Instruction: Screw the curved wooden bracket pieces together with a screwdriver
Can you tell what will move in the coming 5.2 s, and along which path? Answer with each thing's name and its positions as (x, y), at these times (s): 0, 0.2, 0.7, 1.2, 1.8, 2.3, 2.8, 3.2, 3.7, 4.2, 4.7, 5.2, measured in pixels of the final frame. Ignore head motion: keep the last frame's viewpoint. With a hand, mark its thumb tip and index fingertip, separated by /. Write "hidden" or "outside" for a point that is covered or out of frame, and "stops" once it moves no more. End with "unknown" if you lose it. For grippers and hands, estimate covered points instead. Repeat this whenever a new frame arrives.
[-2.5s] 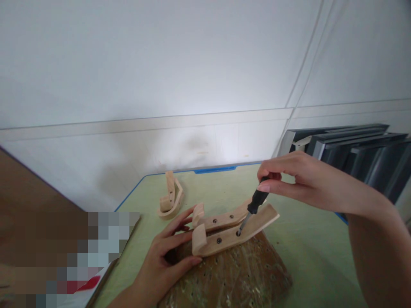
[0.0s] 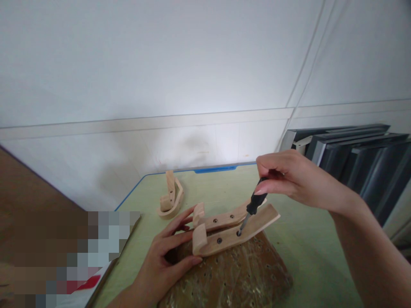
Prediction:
right hand: (252, 190)/(275, 185) (250, 183)/(281, 184) (262, 194)/(253, 193) (266, 194)/(251, 188) (258, 192)/(264, 191) (251, 188)/(281, 190) (251, 195)/(259, 194) (267, 200)/(248, 194) (259, 194)/(257, 191) (253, 193)/(259, 192) (268, 194)/(254, 191) (256, 191)/(280, 191)

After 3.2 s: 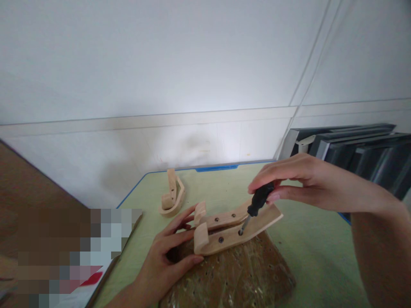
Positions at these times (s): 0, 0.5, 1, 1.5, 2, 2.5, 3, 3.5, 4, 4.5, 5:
right hand: (272, 200)/(252, 194) (264, 194)/(261, 191) (257, 193)/(263, 192) (273, 194)/(258, 190) (261, 191)/(285, 192) (253, 188)/(267, 192) (269, 194)/(255, 191) (263, 193)/(265, 191) (250, 191)/(276, 186) (248, 185)/(275, 184) (270, 196)/(261, 188)

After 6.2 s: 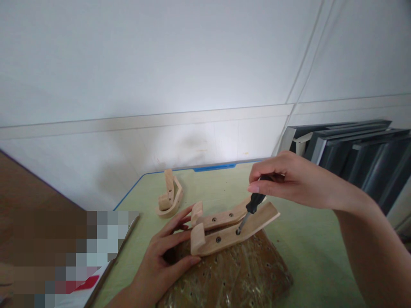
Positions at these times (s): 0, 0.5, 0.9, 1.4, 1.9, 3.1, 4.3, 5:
right hand: (250, 190)/(259, 195) (260, 202)/(250, 194) (255, 196)/(260, 194) (255, 198)/(256, 196) (251, 192)/(253, 193) (255, 202)/(254, 198) (258, 194)/(255, 193) (250, 200)/(268, 197)

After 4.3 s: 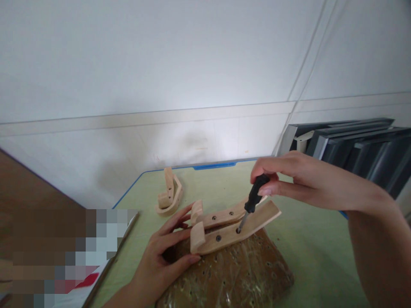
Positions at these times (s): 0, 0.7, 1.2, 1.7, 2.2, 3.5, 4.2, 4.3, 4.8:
right hand: (260, 193)/(257, 192) (252, 199)/(271, 196) (259, 192)/(252, 182) (262, 182)/(246, 181) (260, 187)/(254, 186) (265, 189)/(248, 187) (266, 188)/(263, 191) (264, 188)/(265, 191) (257, 180)/(275, 190)

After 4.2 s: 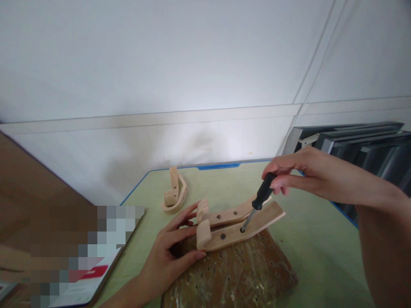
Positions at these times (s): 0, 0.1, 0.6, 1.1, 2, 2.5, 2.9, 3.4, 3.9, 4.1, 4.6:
black-handled screwdriver: (258, 202) (259, 202) (260, 200) (259, 199) (251, 207) (251, 202) (253, 201) (254, 202) (250, 204) (251, 203) (257, 204)
right hand: (273, 187)/(269, 190) (271, 187)/(271, 190) (263, 179)/(280, 189) (260, 177)/(279, 187) (267, 191)/(250, 191) (262, 188)/(260, 189) (256, 181)/(260, 186) (251, 178)/(281, 186) (267, 191)/(249, 187) (267, 188)/(251, 187) (270, 189)/(261, 185)

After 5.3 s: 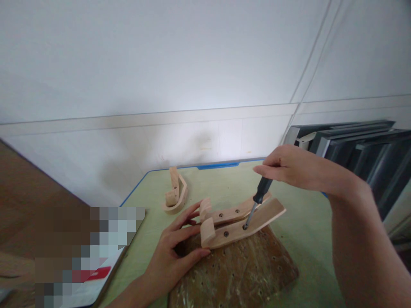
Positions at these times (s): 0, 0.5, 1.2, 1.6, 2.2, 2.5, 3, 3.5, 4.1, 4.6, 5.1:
right hand: (256, 171)/(282, 183) (269, 181)/(254, 178) (267, 178)/(274, 185) (254, 171)/(281, 183) (273, 183)/(259, 180) (268, 184)/(267, 186) (259, 175)/(291, 176) (263, 184)/(254, 184) (275, 180)/(262, 178) (267, 181)/(270, 184) (258, 172)/(278, 181)

